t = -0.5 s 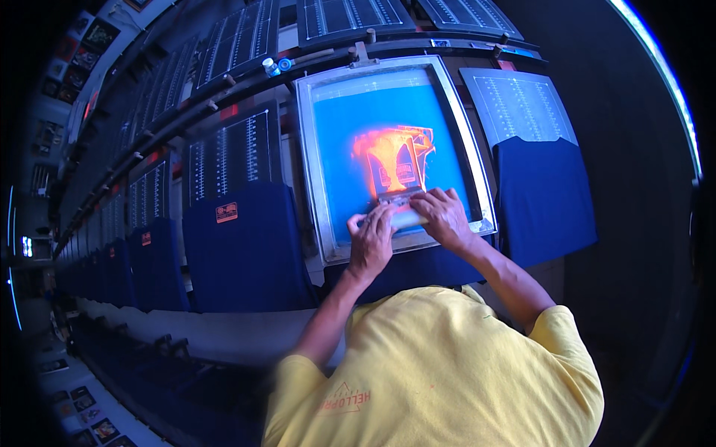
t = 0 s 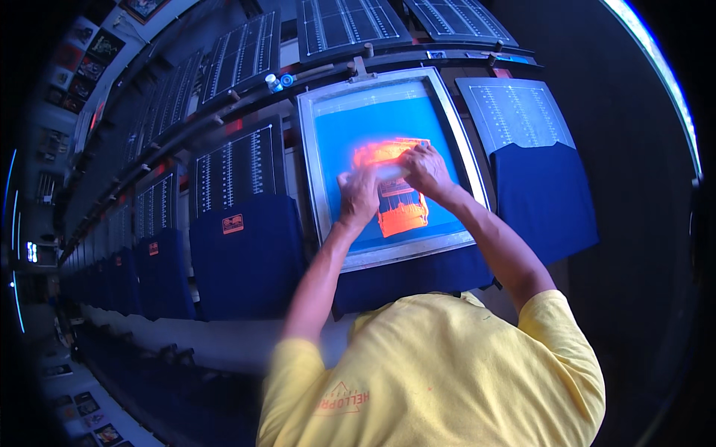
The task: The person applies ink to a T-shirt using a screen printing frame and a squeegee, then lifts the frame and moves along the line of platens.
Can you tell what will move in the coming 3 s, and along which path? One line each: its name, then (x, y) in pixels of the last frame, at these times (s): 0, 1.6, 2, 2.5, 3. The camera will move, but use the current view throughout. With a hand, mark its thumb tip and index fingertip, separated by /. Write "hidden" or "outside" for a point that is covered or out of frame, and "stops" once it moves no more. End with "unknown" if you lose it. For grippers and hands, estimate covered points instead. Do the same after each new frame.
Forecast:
metal-handled squeegee: (389, 171) (398, 236) (398, 236) (401, 241) (408, 247)
left hand: (376, 178)/(378, 166) (330, 232)/(306, 224) (327, 224)/(305, 220) (326, 227)/(308, 219) (324, 231)/(314, 220)
right hand: (405, 170)/(400, 163) (482, 203)/(487, 188) (466, 195)/(477, 182) (464, 196)/(477, 181) (475, 196)/(486, 178)

